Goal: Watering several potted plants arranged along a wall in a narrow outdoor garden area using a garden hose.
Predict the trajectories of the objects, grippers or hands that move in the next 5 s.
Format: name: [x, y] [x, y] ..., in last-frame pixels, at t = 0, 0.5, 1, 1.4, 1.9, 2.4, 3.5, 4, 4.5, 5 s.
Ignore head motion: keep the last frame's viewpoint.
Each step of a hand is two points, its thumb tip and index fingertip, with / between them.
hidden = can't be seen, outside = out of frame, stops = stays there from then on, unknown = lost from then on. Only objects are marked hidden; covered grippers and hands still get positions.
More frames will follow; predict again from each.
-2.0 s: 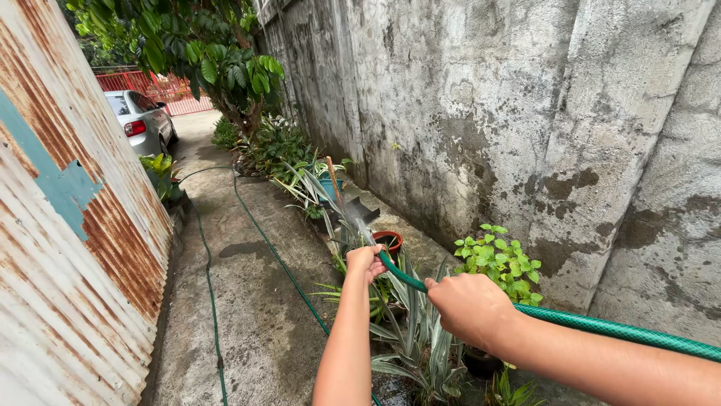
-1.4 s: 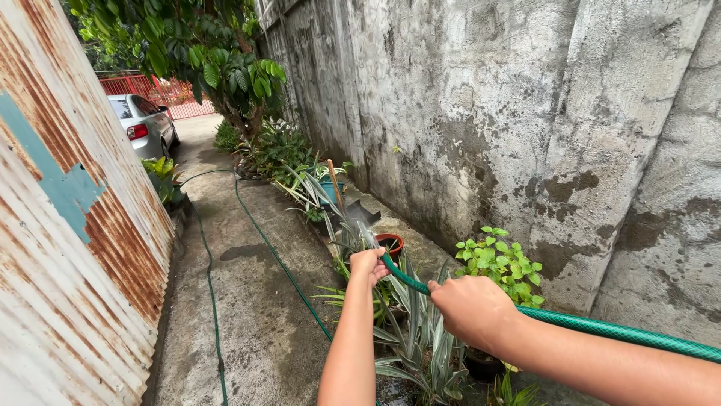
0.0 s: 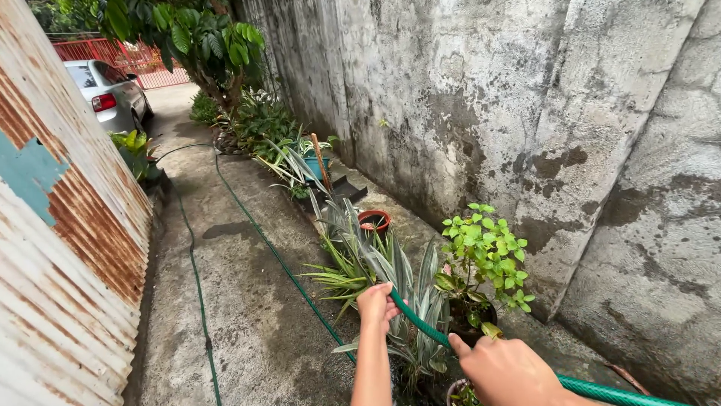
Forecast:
green garden hose: [428, 329] [430, 336] [427, 335] [428, 317] [427, 306] [431, 296] [433, 318] [422, 308] [429, 334] [393, 271]
left hand: [389, 284]/[391, 286] [394, 288]/[396, 290] [394, 292]/[396, 294] [397, 280]/[399, 284] [398, 274]/[400, 278] [403, 264]/[406, 268] [403, 285]/[406, 289] [389, 272]/[392, 275] [399, 301]/[402, 305] [360, 231]/[362, 234]
right hand: [488, 371]/[455, 332] [488, 380]/[461, 345] [478, 374]/[451, 342] [479, 354]/[450, 318] [476, 333]/[446, 306] [480, 323]/[451, 292] [485, 348]/[454, 319] [479, 348]/[444, 308] [481, 364]/[452, 337] [451, 308]/[412, 273]

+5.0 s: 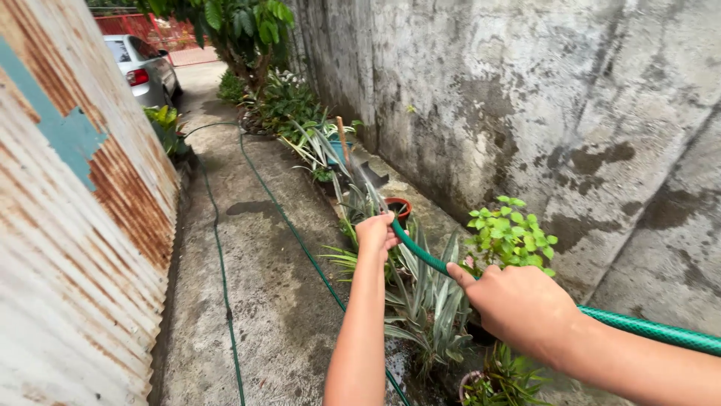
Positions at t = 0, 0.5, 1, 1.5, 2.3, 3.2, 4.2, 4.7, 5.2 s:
green garden hose: [428, 258] [434, 274] [467, 333] [462, 342] [470, 377] [469, 363] [462, 358] [461, 359] [464, 377]
left hand: [391, 214]/[393, 218] [410, 238]/[410, 243] [451, 308]/[452, 314] [447, 316]/[450, 322] [455, 361]/[458, 369] [451, 339]/[454, 346] [447, 336]/[451, 344] [447, 338]/[452, 346] [451, 362]/[455, 372]
right hand: [496, 302]/[453, 262] [484, 312]/[449, 278] [494, 345]/[474, 324] [488, 359]/[474, 338] [500, 385]/[483, 365] [503, 374]/[481, 354] [486, 367]/[470, 349] [494, 372]/[471, 350] [497, 380]/[473, 361]

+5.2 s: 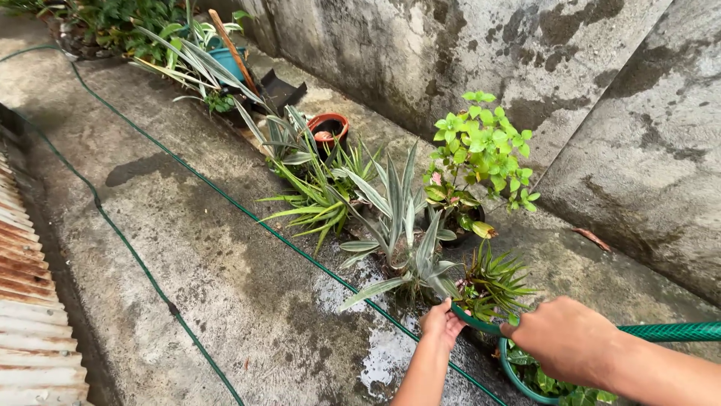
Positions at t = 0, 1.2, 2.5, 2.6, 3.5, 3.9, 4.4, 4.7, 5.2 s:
green garden hose: [480, 325] [491, 330] [490, 343] [488, 342] [564, 403] outside [570, 404] outside outside
left hand: [448, 299]/[454, 306] [456, 301]/[461, 308] [455, 306]/[459, 312] [451, 305]/[456, 312] [520, 361]/[525, 369] [516, 362]/[520, 371] [524, 361]/[529, 368] [530, 367]/[535, 377] [525, 366]/[530, 375]
right hand: [548, 348]/[508, 327] [559, 359]/[520, 334] [563, 386]/[527, 354] [556, 381]/[520, 353] outside outside outside outside outside

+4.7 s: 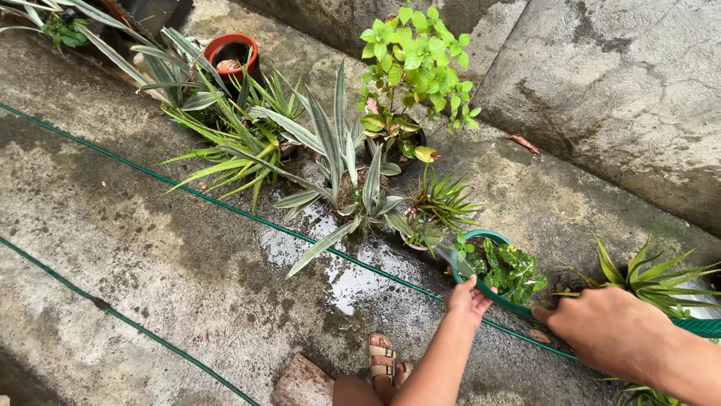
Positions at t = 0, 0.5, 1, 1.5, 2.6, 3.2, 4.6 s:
green garden hose: [511, 306] [506, 307] [493, 298] [497, 293] [496, 296] [494, 287] [498, 258]
left hand: [472, 276]/[477, 283] [468, 276]/[473, 282] [455, 266]/[459, 272] [457, 260]/[461, 267] [461, 266]/[464, 270] [458, 258]/[462, 265] [458, 232]/[462, 238]
right hand: [557, 337]/[545, 317] [568, 337]/[543, 317] [546, 323]/[535, 311] [557, 323]/[547, 313] [572, 337]/[568, 335] [573, 331]/[569, 329] [588, 290]/[571, 280]

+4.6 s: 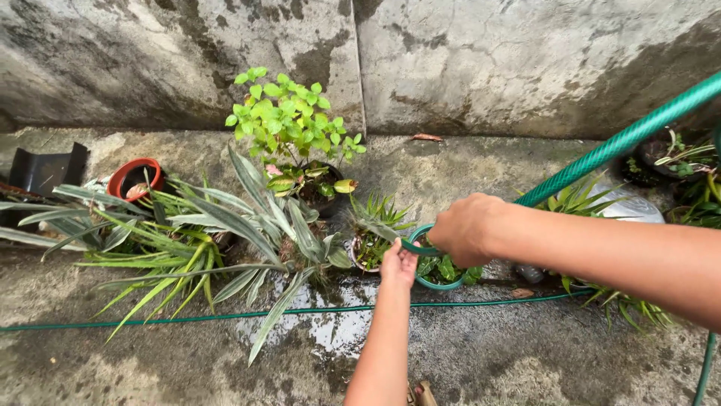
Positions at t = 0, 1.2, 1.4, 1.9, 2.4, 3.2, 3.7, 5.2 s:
green garden hose: [424, 250] [449, 263] [451, 266] [451, 265] [459, 267] [484, 276] [461, 281] [194, 313]
left hand: [397, 239]/[402, 243] [420, 254]/[426, 257] [422, 256]/[423, 258] [418, 257]/[424, 263] [422, 256]/[427, 258] [447, 255]/[453, 259] [414, 255]/[419, 258] [152, 280]/[160, 281]
right hand: [470, 253]/[460, 250] [484, 259]/[471, 259] [489, 260]/[477, 261] [488, 260]/[473, 264] [492, 274]/[479, 268] [541, 293]/[521, 288] [508, 319]/[493, 293] [206, 339]/[188, 318]

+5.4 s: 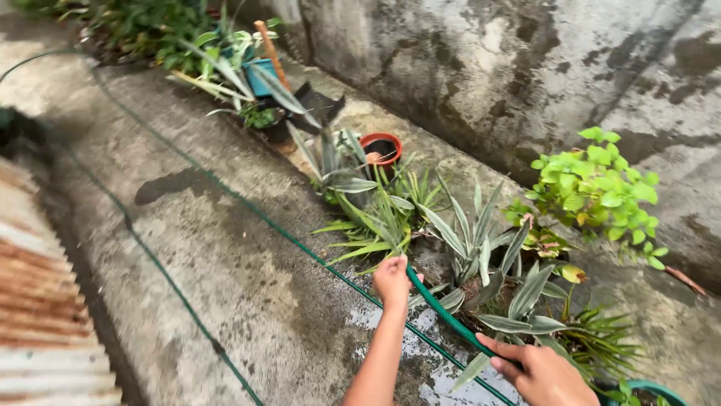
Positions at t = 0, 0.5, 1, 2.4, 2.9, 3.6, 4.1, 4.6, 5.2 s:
green garden hose: [446, 316] [467, 311] [497, 343] [462, 350] [408, 330] [370, 226] [278, 205] [259, 199] [269, 170]
left hand: [403, 256]/[405, 260] [413, 253]/[414, 257] [405, 268]/[404, 272] [321, 205]/[326, 211] [308, 205]/[314, 209] [277, 176]/[280, 181] [262, 151]/[265, 157] [237, 143]/[242, 151] [242, 134]/[242, 138]
right hand: [493, 364]/[477, 336] [504, 339]/[489, 317] [588, 309]/[587, 321] outside unknown

